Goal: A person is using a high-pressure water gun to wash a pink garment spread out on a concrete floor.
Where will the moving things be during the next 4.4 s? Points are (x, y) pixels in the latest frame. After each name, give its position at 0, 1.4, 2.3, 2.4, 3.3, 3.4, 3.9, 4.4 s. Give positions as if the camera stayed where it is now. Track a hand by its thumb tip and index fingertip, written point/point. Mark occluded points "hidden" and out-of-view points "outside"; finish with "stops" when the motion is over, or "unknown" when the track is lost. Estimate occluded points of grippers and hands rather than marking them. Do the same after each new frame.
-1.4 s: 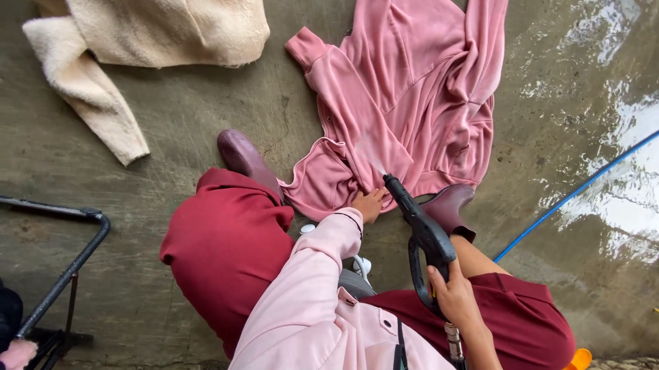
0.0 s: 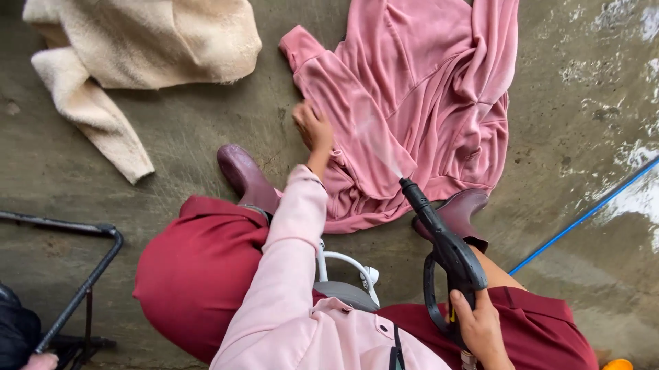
pink hoodie: (412, 115) (459, 153) (417, 109) (417, 111) (415, 112) (416, 114) (418, 121) (418, 124)
black pressure washer gun: (453, 257) (520, 294) (452, 276) (459, 267) (462, 257) (470, 275) (478, 275) (445, 294)
left hand: (318, 110)/(309, 100) (488, 42)/(495, 14) (342, 166)/(348, 147) (346, 172)/(353, 155) (359, 182)/(363, 170) (374, 204)/(373, 191) (365, 187)/(366, 181) (347, 161)/(343, 161)
right hand: (455, 292)/(459, 291) (507, 331)/(500, 327) (457, 309)/(454, 306) (461, 303)/(457, 297) (457, 291)/(457, 289) (466, 311)/(464, 309) (472, 311)/(468, 314) (446, 331)/(445, 328)

